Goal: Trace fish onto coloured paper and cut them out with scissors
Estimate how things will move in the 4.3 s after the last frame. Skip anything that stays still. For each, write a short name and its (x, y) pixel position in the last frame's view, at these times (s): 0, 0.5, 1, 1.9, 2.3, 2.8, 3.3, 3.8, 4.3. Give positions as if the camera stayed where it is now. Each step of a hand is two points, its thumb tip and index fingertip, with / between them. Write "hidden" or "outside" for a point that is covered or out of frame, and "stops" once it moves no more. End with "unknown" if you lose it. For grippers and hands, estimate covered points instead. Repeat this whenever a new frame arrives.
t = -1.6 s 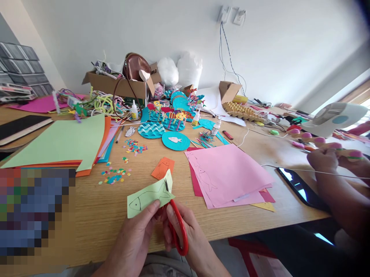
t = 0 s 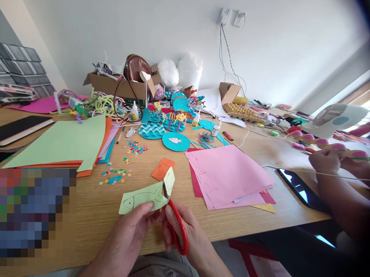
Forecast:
red-handled scissors: (174, 216) (172, 216) (172, 217) (169, 228) (182, 235) (188, 198) (193, 194) (180, 179) (183, 181)
long green paper piece with fish outline: (143, 199) (136, 192) (135, 195) (135, 187) (135, 183) (155, 197) (171, 225) (159, 206) (160, 207)
short green paper piece with fish outline: (169, 181) (165, 189) (165, 189) (165, 189) (165, 189) (160, 194) (156, 199) (156, 190) (157, 223)
left hand: (157, 201)/(162, 201) (148, 198)/(145, 196) (146, 202)/(143, 199) unknown
right hand: (166, 202)/(156, 222) (167, 205)/(162, 227) (169, 204)/(162, 225) (169, 208)/(158, 243) (183, 215)/(171, 255) (167, 210)/(175, 198) (187, 210)/(184, 200) (173, 191)/(172, 183) (171, 192)/(173, 182)

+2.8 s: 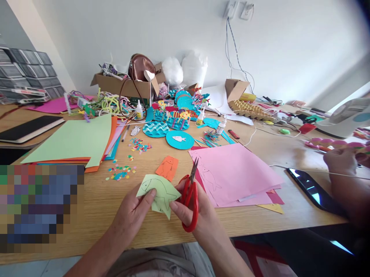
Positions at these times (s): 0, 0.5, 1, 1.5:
red-handled scissors: (190, 194) (195, 191) (183, 176) (186, 178)
long green paper piece with fish outline: (158, 192) (173, 220) (162, 202) (163, 202)
short green paper piece with fish outline: (163, 190) (159, 194) (159, 186) (160, 218)
left hand: (159, 190)/(161, 196) (154, 199)/(159, 189) (159, 194)/(166, 177) (163, 203)/(171, 190)
right hand: (169, 205)/(177, 194) (190, 206)/(186, 196) (176, 188)/(175, 180) (174, 188)/(176, 179)

